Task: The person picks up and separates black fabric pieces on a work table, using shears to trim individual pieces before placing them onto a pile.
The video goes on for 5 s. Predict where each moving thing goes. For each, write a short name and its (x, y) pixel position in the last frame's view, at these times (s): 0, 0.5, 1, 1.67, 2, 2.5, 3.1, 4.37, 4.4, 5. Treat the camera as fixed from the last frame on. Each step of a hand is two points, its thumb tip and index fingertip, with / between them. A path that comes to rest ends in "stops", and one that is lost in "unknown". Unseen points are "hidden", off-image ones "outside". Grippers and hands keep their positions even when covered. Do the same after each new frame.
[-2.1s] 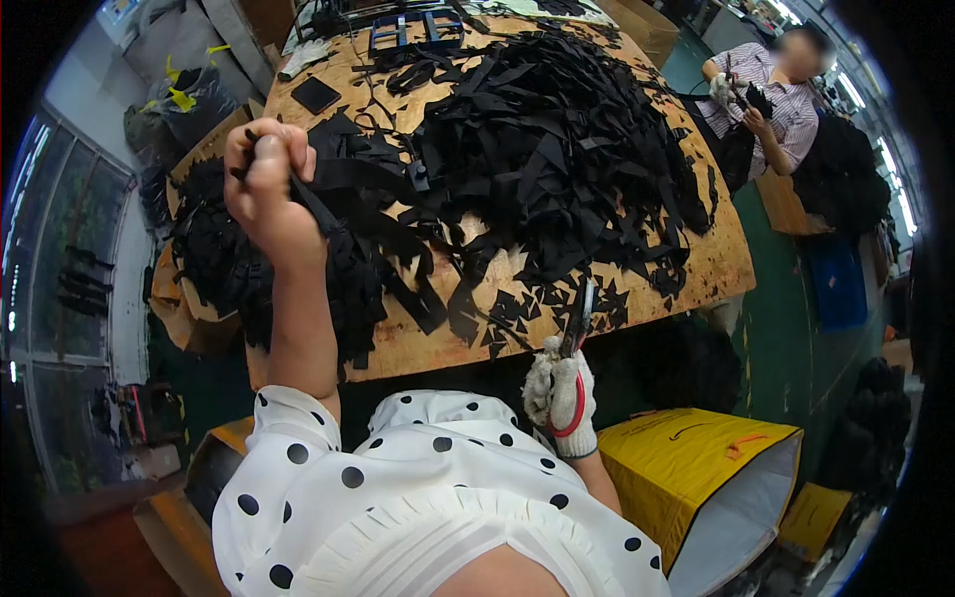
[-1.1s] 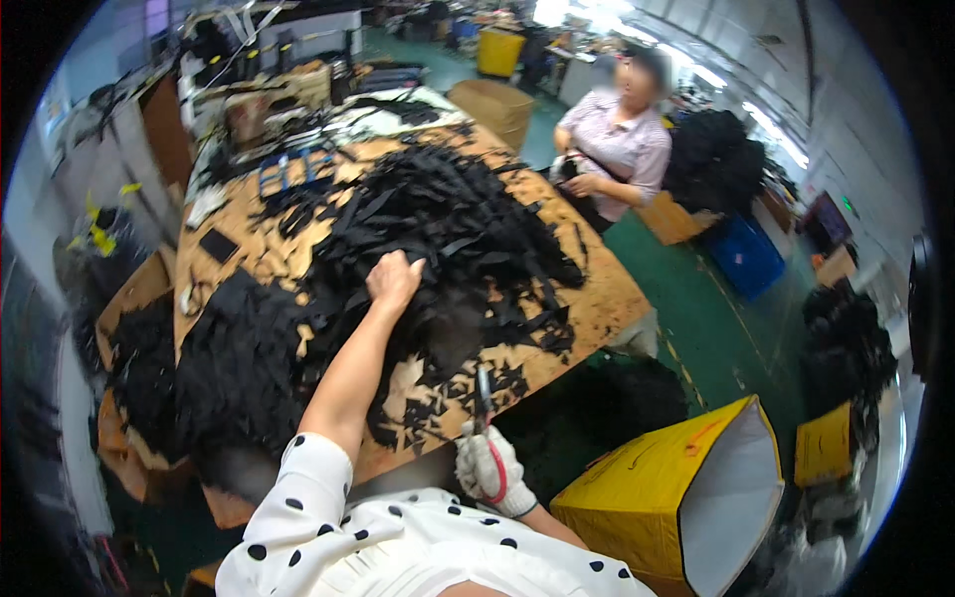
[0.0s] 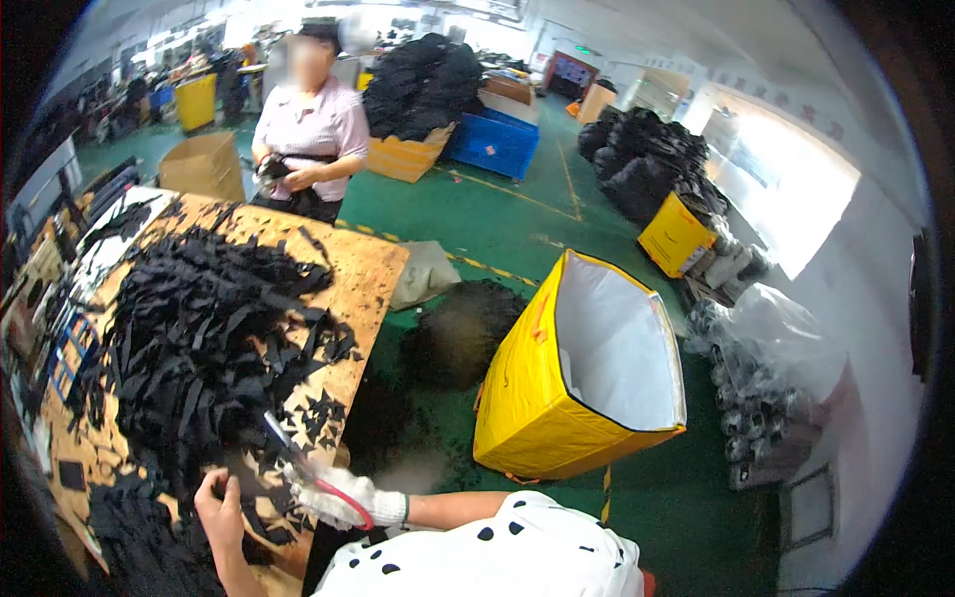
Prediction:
red-handled shears: (303, 467) (316, 474) (314, 479) (312, 477) (312, 480) (312, 479) (312, 477) (332, 465) (333, 466) (340, 462)
bundle of black fabric straps: (243, 500) (269, 485) (274, 482) (282, 482) (285, 480) (285, 481) (248, 524) (230, 522) stops
left hand: (232, 477)/(229, 476) (257, 464)/(258, 472) (265, 469)/(262, 474) (275, 472)/(274, 479) (278, 473)/(279, 479) (279, 473)/(280, 480) (280, 472)/(285, 469) (239, 529)/(236, 529) (239, 532)/(235, 532) (259, 476)/(249, 479)
right hand: (299, 487)/(288, 462) (322, 497)/(300, 467) (315, 503)/(297, 476) (316, 496)/(297, 480) (315, 500)/(296, 482) (316, 494)/(304, 494) (308, 508)/(295, 473) (330, 497)/(324, 475) stops

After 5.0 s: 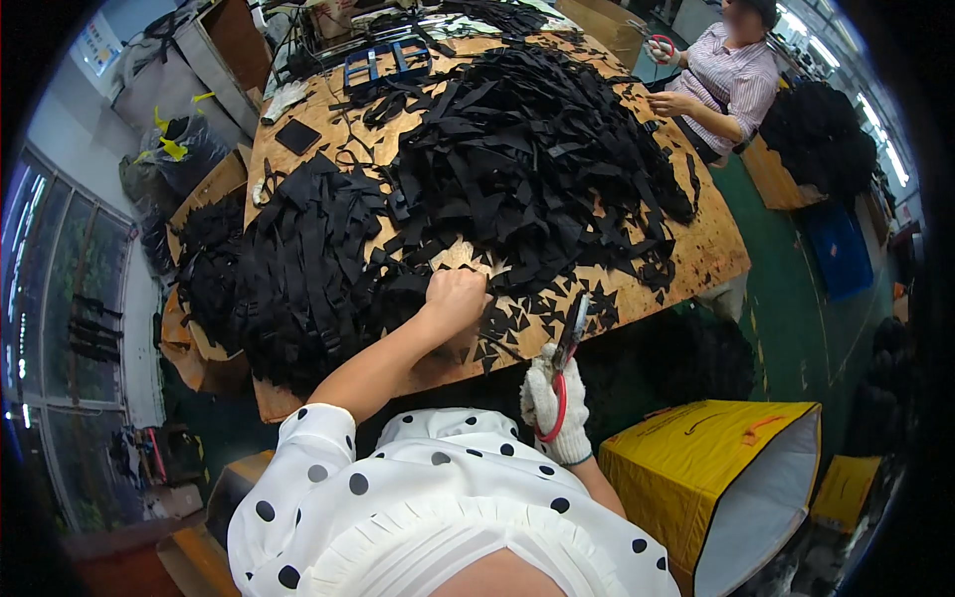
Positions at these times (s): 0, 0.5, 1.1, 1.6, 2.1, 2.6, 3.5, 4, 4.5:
red-handled shears: (564, 354) (564, 351) (566, 337) (544, 341) (542, 343) (544, 346) (549, 343) (559, 338) (558, 345)
bundle of black fabric straps: (424, 301) (438, 288) (433, 254) (503, 306) (516, 314) (516, 319) (520, 323) (436, 320) (322, 227)
left hand: (486, 292)/(474, 286) (468, 242)/(466, 233) (450, 197)/(446, 188) (508, 285)/(502, 282) (513, 302)/(509, 297) (516, 310)/(512, 303) (522, 318)/(519, 314) (524, 321)/(525, 309) (216, 162)/(249, 166)
right hand: (533, 371)/(545, 352) (533, 369)/(543, 348) (554, 346)/(541, 329) (525, 363)/(524, 332) (521, 358)/(519, 334) (531, 368)/(530, 324) (541, 360)/(523, 341) (522, 355)/(534, 326) (525, 362)/(538, 336)

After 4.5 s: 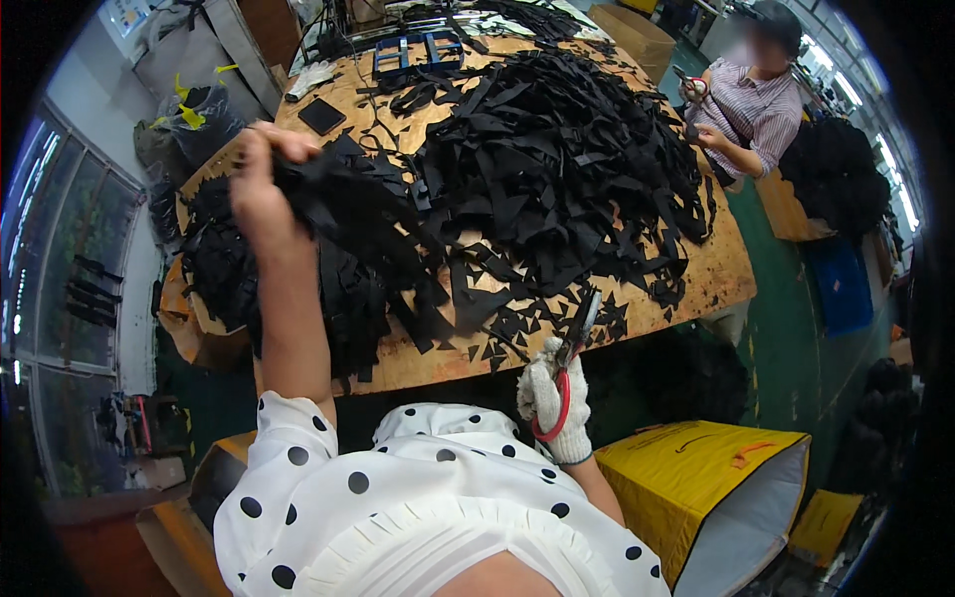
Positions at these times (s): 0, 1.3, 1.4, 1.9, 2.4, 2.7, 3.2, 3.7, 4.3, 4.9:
red-handled shears: (569, 352) (539, 348) (538, 350) (544, 349) (548, 350) (546, 348) (553, 346) (584, 341) (569, 340) (560, 345)
bundle of black fabric straps: (351, 209) (494, 315) (497, 316) (511, 327) (515, 334) (517, 335) (516, 341) (444, 216) (207, 136) (317, 218)
left hand: (246, 129)/(280, 137) (517, 292)/(509, 291) (519, 291)/(509, 291) (526, 298)/(515, 297) (529, 309)/(519, 306) (529, 307)/(521, 307) (530, 315)/(522, 312) (517, 146)/(514, 124) unknown
right hand: (535, 366)/(549, 342) (518, 367)/(527, 336) (520, 367)/(528, 334) (521, 367)/(529, 332) (533, 364)/(529, 333) (534, 363)/(530, 330) (541, 359)/(534, 331) (583, 356)/(559, 333) (571, 354)/(546, 339) (544, 359)/(539, 351)

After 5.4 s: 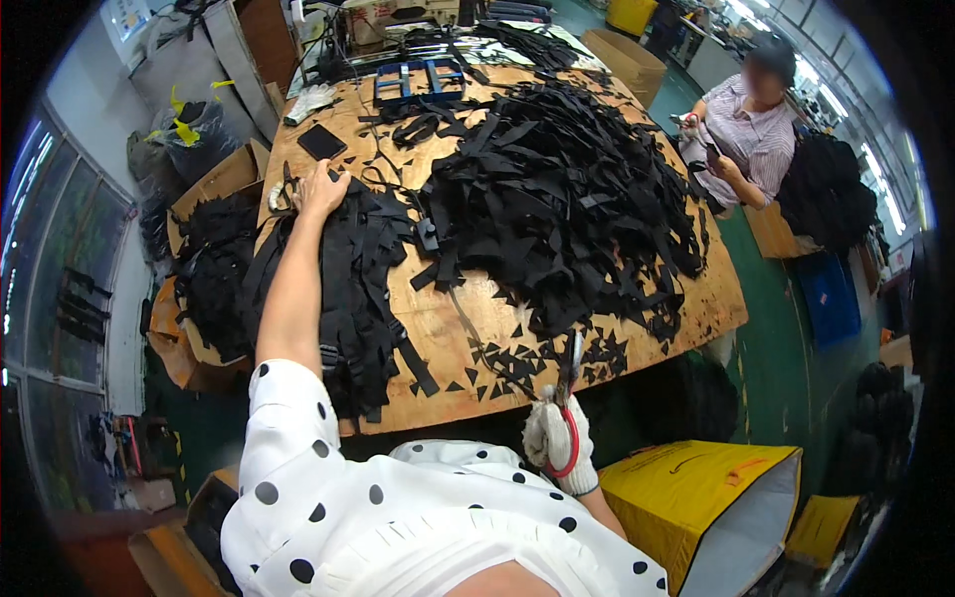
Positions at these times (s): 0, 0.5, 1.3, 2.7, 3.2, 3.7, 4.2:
black fabric pieces with straps: hidden hidden (521, 368) (524, 369) (480, 317) (488, 317) (521, 354)
left hand: (347, 171)/(325, 158) (505, 250)/(525, 241) (525, 343)/(522, 353) (525, 348)/(526, 353) (504, 266)/(517, 250) (520, 266)/(515, 257) (540, 324)/(533, 329)
right hand: (545, 406)/(544, 393) (560, 411)/(557, 398) (544, 403)/(535, 383) (547, 405)/(539, 388) (565, 401)/(547, 395) (564, 401)/(555, 391) (550, 403)/(545, 377)

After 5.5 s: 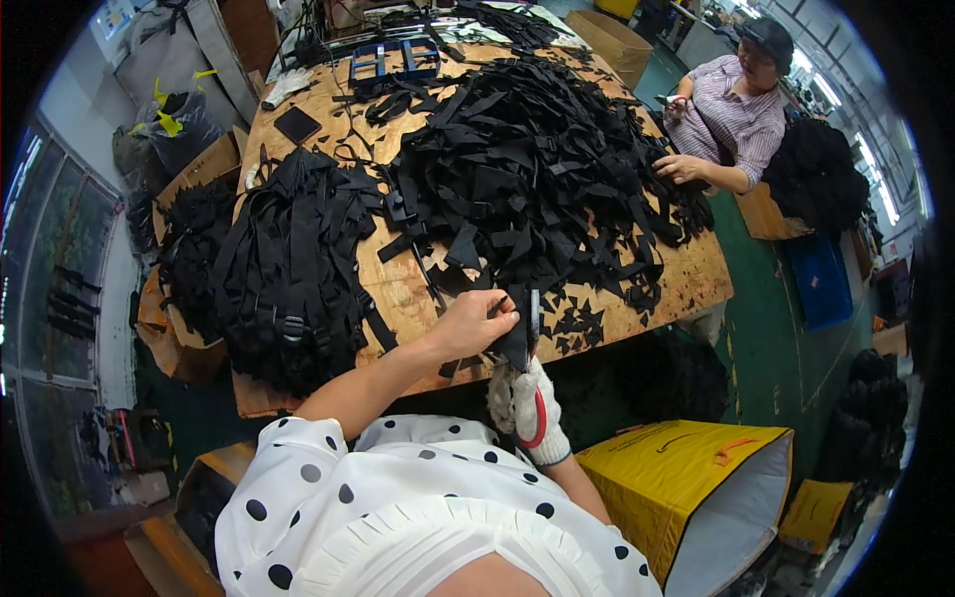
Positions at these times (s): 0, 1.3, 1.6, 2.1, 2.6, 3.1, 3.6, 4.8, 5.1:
red-handled shears: (531, 357) (566, 365) (551, 361) (537, 355) stops
black fabric pieces with straps: (506, 336) (416, 288) (406, 271) (493, 312) (504, 330) (506, 334) (499, 333) (424, 242) (428, 247)
left hand: (515, 314)/(505, 316) (479, 255)/(472, 247) (450, 238)/(436, 225) (500, 286)/(492, 291) (513, 307)/(502, 311) (513, 313)/(501, 316) (504, 311)/(495, 310) (454, 188)/(445, 173) (445, 204)/(456, 201)
right hand: (521, 373)/(516, 339) (562, 372)/(547, 365) (543, 369)/(531, 365) (527, 370)/(523, 338) (512, 370)/(514, 343) (515, 371)/(512, 340) (529, 365)/(510, 353) (526, 367)/(517, 360) (526, 369)/(517, 360)

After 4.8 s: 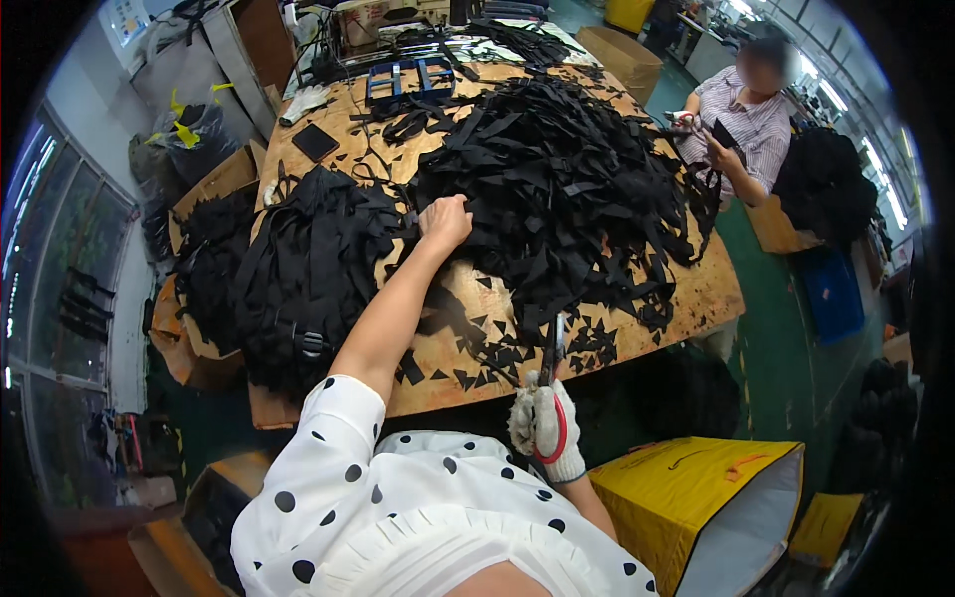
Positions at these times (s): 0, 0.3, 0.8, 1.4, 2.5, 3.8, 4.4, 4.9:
red-handled shears: (549, 373) (554, 376) (554, 373) (584, 362) (550, 380) (556, 376) (552, 380) (548, 382)
black fabric pieces with straps: (442, 261) (446, 267) (433, 313) (506, 362) (522, 354) (424, 309) (445, 293) (431, 309)
left hand: (471, 208)/(462, 193) (463, 225)/(474, 222) (402, 335)/(422, 316) (540, 328)/(544, 316) (535, 336)/(523, 332) (410, 270)/(417, 261) (483, 262)/(500, 251) (474, 291)/(471, 291)
right hand: (541, 385)/(532, 379) (540, 387)/(532, 378) (540, 389)/(534, 373) (543, 370)/(566, 338) (526, 397)/(540, 363) (553, 386)/(536, 379) (543, 394)/(533, 384) (536, 397)/(530, 386)

